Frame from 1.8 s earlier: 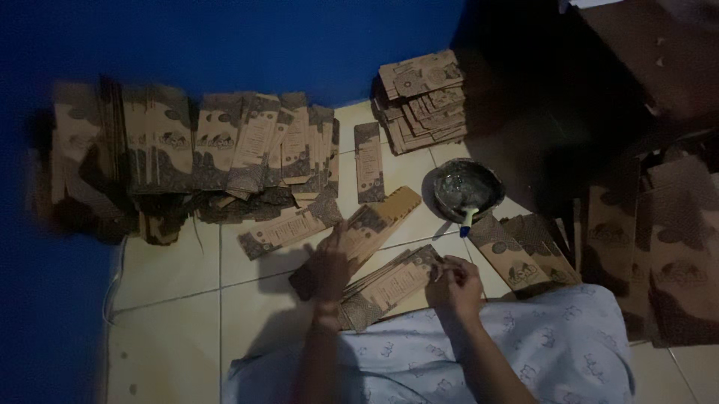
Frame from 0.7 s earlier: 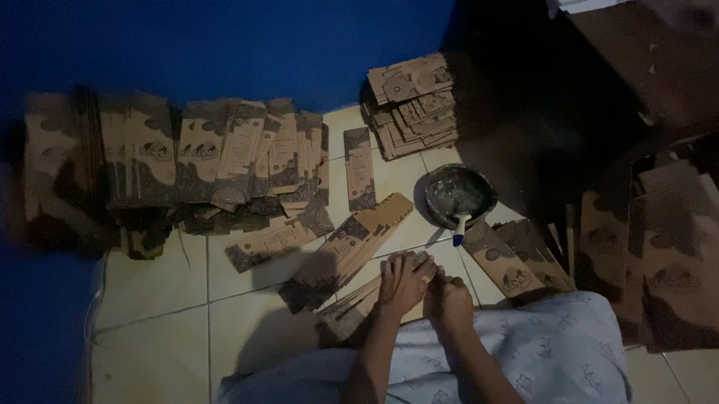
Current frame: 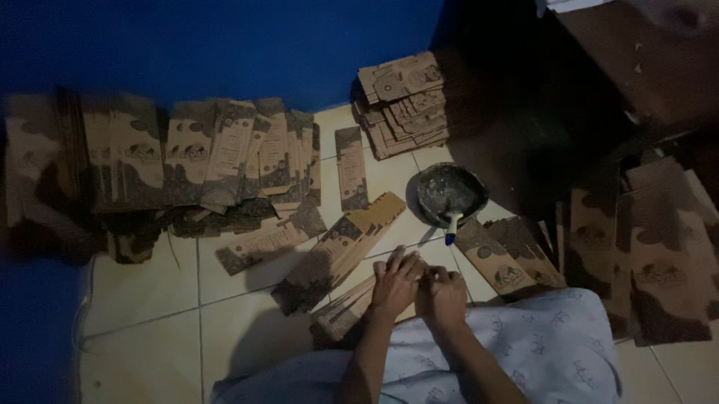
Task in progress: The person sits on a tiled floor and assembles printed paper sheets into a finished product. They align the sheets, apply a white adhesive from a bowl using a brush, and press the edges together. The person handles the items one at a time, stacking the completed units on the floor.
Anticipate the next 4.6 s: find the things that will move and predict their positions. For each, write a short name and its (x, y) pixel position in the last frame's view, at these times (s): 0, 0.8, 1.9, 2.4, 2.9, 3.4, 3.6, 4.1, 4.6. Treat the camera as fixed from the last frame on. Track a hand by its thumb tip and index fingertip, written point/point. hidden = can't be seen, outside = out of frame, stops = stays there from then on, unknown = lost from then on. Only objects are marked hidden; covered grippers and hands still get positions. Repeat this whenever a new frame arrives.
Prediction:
printed brown paper sleeve: (368, 301) (385, 298) hidden hidden hidden hidden hidden hidden hidden
printed brown paper sleeve: (327, 256) (327, 256) (369, 298) (370, 297) (367, 299) (388, 294) (388, 294) hidden hidden
printed brown paper sleeve: hidden hidden (331, 252) (331, 252) (331, 252) (343, 245) (356, 248) (380, 287) (371, 297)
left hand: (416, 283)/(420, 262) (399, 266)/(381, 240) (418, 283)/(417, 248) (416, 280)/(423, 262) (414, 279)/(417, 260) (346, 262)/(320, 227) (372, 276)/(353, 228) (415, 275)/(422, 242) (419, 279)/(428, 260)
right hand: (422, 285)/(425, 274) (425, 289)/(427, 282) (428, 284)/(432, 268) (424, 285)/(429, 271) (417, 289)/(426, 268) (450, 278)/(445, 267) (444, 269)/(442, 261) (433, 282)/(437, 267) (426, 282)/(431, 277)

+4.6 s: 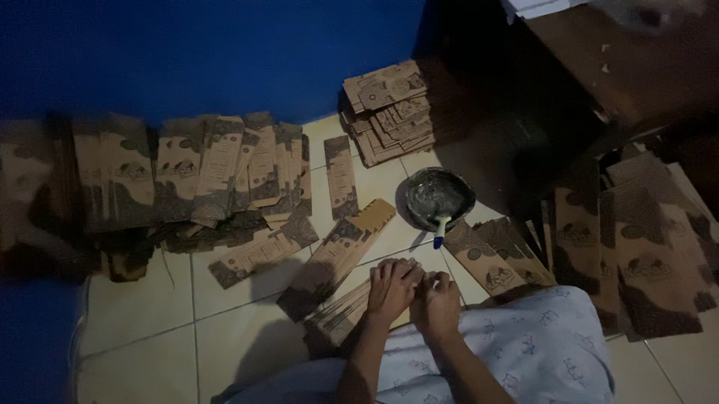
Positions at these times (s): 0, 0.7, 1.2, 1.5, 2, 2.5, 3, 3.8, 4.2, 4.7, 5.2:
stack of printed brown paper sleeves: (344, 313) (344, 313) (344, 313) (344, 313) (344, 313) (344, 313) (392, 347) (357, 403) outside outside hidden
printed brown paper sleeve: (364, 306) (383, 304) (383, 304) hidden hidden hidden hidden hidden hidden hidden hidden
printed brown paper sleeve: (329, 260) (329, 260) (343, 255) (392, 296) (374, 311) (370, 311) (387, 306) hidden hidden hidden hidden
left hand: (411, 285)/(419, 266) (391, 268)/(385, 265) (355, 278)/(329, 241) (413, 301)/(403, 258) (418, 289)/(431, 266) (413, 295)/(422, 277) (393, 303)/(372, 270) (394, 337)/(387, 329) (401, 348)/(382, 333) (404, 358)/(393, 343) (380, 307)/(370, 295)
right hand: (417, 288)/(422, 283) (423, 295)/(426, 283) (445, 278)/(443, 270) (425, 284)/(429, 277) (429, 294)/(434, 287) (419, 309)/(422, 295) (428, 296)/(428, 288) (394, 305)/(383, 273) (402, 302)/(380, 281) (404, 325)/(385, 304) (399, 306)/(392, 294)

